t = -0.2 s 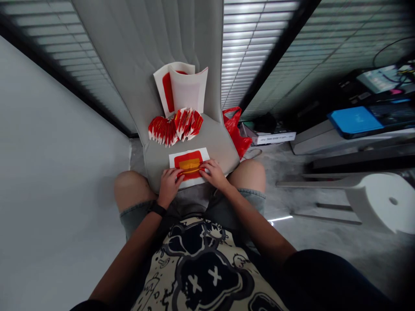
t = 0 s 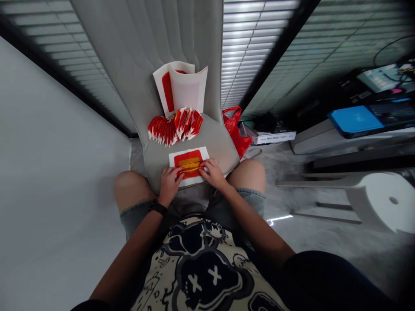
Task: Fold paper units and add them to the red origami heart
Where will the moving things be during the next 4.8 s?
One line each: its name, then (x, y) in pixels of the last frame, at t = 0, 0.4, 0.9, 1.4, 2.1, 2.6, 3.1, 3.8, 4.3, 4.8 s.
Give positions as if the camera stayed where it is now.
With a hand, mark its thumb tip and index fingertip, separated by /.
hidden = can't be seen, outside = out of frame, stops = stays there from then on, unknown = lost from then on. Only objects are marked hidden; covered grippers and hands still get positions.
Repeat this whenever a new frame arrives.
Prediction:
left hand: (183, 173)/(183, 169) (181, 173)/(180, 172) (181, 171)/(180, 170) (180, 172)/(181, 168) (179, 181)/(187, 173) (178, 182)/(186, 174) (178, 183)/(185, 174) (175, 186)/(175, 172) (175, 172)/(172, 167) (181, 175)/(184, 170)
right hand: (199, 169)/(199, 167) (200, 169)/(200, 167) (200, 168)/(201, 166) (201, 168)/(199, 165) (202, 175)/(196, 167) (198, 183)/(198, 167) (181, 184)/(181, 169) (201, 177)/(205, 164) (206, 174)/(203, 164) (199, 170)/(195, 162)

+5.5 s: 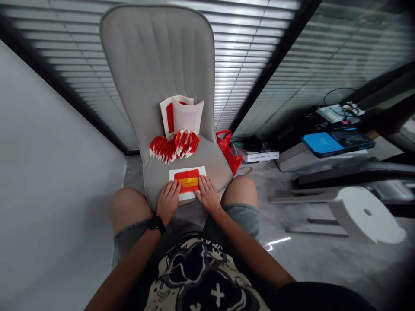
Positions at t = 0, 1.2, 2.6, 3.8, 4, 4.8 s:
white paper sheet with red and gold center: (188, 182) (189, 182) (188, 182) (189, 183) (190, 188) (190, 196)
left hand: (176, 196)/(182, 184) (197, 195)/(195, 180) (188, 196)/(188, 184) (184, 196)/(182, 183) (182, 200)/(182, 189) (179, 199)/(182, 196)
right hand: (195, 191)/(197, 178) (197, 193)/(195, 182) (188, 189)/(189, 181) (205, 179)/(210, 177) (206, 185)/(210, 190) (203, 199)/(204, 202)

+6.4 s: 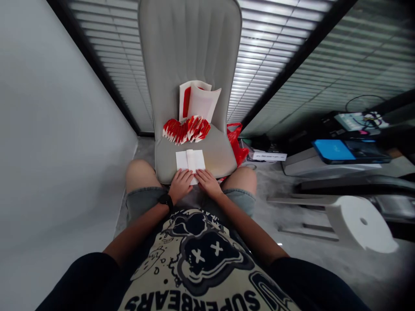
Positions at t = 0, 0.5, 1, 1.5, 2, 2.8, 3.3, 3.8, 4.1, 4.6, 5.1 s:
left hand: (191, 184)/(196, 176) (192, 179)/(193, 178) (193, 173)/(191, 174) (192, 170)/(192, 166) (192, 187)/(196, 176) (186, 184)/(196, 178) (185, 182)/(194, 174) (186, 187)/(194, 177) (187, 187)/(194, 177) (192, 187)/(197, 177) (188, 179)/(194, 176)
right hand: (199, 182)/(193, 175) (197, 179)/(195, 178) (195, 172)/(196, 171) (194, 171)/(195, 168) (195, 171)/(195, 163) (194, 178)/(194, 165) (193, 179)/(194, 165) (191, 186)/(192, 171) (192, 185)/(192, 171) (199, 180)/(196, 185) (197, 179)/(198, 185)

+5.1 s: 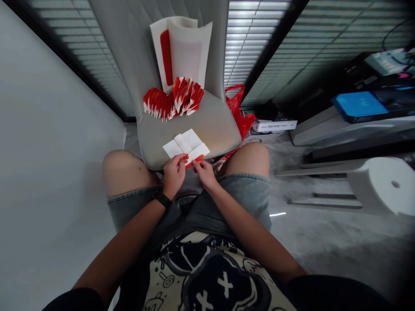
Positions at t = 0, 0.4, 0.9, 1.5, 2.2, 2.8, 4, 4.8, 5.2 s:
white paper sheet with red and gold center: (186, 149) (207, 165) (193, 161) (196, 142) (189, 143) stops
left hand: (181, 162)/(188, 157) (212, 154)/(216, 146) (196, 148)/(194, 154) (191, 132)/(191, 137) (184, 132)/(184, 138) (181, 133)/(180, 139) (192, 162)/(194, 150) (186, 160)/(190, 158) (184, 149)/(186, 144)
right hand: (192, 160)/(195, 168) (210, 159)/(211, 164) (198, 150)/(200, 154) (193, 129)/(195, 133) (190, 128)/(191, 133) (191, 128)/(193, 134) (197, 148)/(193, 142) (196, 159)/(193, 157) (193, 148)/(193, 149)

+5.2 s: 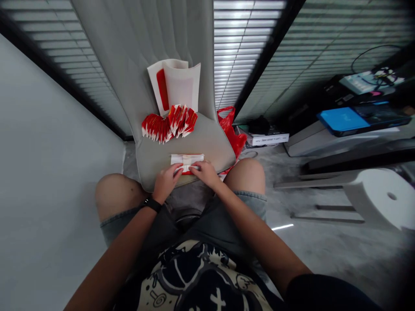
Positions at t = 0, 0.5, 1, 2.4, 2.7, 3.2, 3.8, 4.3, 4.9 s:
white paper sheet with red and gold center: (187, 163) (189, 162) (189, 160) (190, 160) (191, 160) (190, 159) (182, 163) (180, 169) (180, 169)
left hand: (182, 170)/(183, 165) (183, 178)/(188, 172) (189, 181)/(194, 169) (190, 179)/(194, 169) (189, 180)/(194, 166) (191, 175)/(194, 167) (178, 173)/(180, 168) (177, 176)/(177, 174) (185, 187)/(182, 171)
right hand: (190, 168)/(190, 169) (192, 165)/(192, 166) (193, 164)/(193, 165) (196, 176)/(196, 165) (189, 182)/(194, 168) (202, 147)/(199, 146) (190, 158)/(189, 152) (191, 170)/(184, 164) (192, 174)/(183, 166)

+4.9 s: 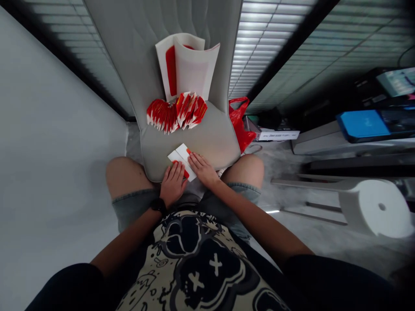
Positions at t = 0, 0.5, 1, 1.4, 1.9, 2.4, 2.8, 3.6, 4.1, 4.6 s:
white paper sheet with red and gold center: (184, 162) (183, 163) (187, 158) (188, 156) stops
left hand: (186, 180)/(185, 165) (187, 178)/(186, 164) (187, 169)/(188, 158) (186, 166)/(188, 155) (186, 165)/(187, 153) (183, 159)/(186, 153) (184, 160)/(185, 148) (185, 162)/(185, 146) (185, 162)/(185, 146) (180, 162)/(184, 151)
right hand: (194, 168)/(187, 159) (191, 165)/(186, 159) (194, 160)/(190, 156) (195, 159)/(191, 150) (192, 160)/(191, 149) (194, 150)/(191, 146) (190, 151)/(188, 141) (191, 152)/(192, 139) (191, 152)/(191, 138) (208, 156)/(210, 145)

